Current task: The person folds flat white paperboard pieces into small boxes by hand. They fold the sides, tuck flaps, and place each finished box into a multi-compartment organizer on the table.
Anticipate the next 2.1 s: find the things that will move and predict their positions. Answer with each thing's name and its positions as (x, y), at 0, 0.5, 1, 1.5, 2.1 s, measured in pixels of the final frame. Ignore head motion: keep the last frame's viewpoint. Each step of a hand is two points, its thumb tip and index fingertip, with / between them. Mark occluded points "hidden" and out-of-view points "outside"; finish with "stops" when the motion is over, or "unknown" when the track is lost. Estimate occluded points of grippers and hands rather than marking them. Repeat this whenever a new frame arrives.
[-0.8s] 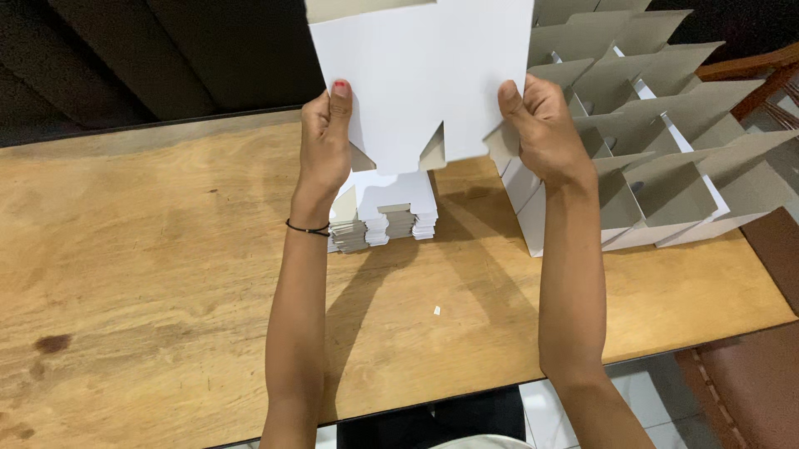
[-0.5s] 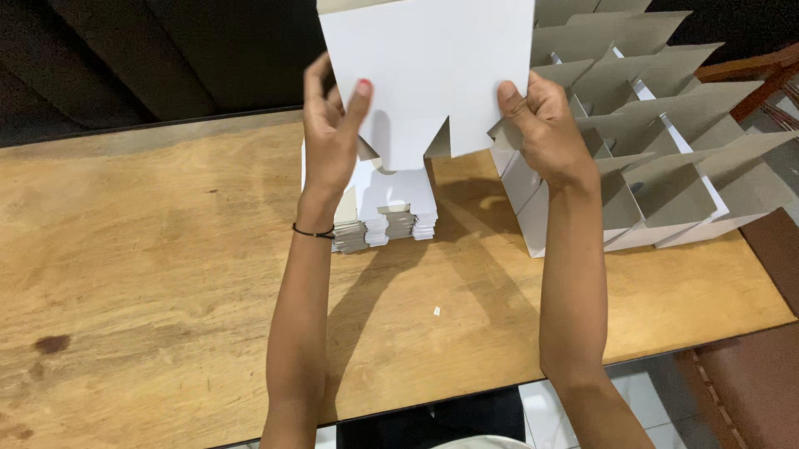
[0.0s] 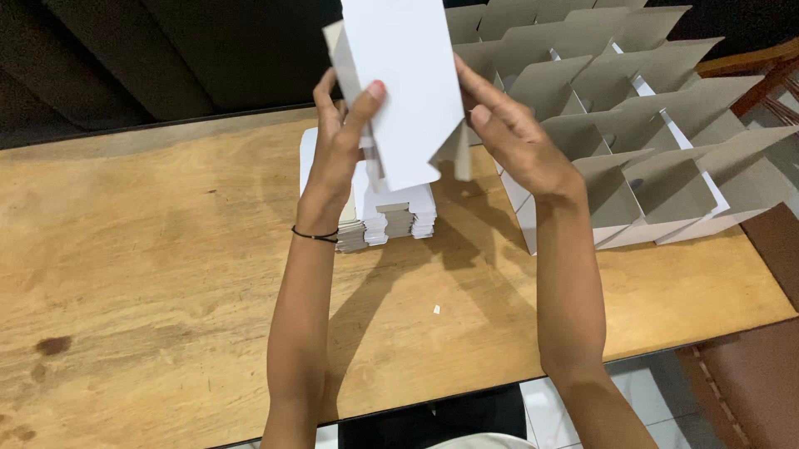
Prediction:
white paperboard box: (399, 87) (401, 98) (427, 85) (461, 58) (405, 74)
left hand: (372, 97)/(340, 74) (359, 80)/(411, 78) (364, 101)/(403, 89) (404, 122)/(398, 56) (394, 122)/(346, 55)
right hand: (476, 118)/(454, 65) (435, 170)/(432, 115) (450, 122)/(457, 60) (515, 71)/(535, 36) (456, 100)/(483, 82)

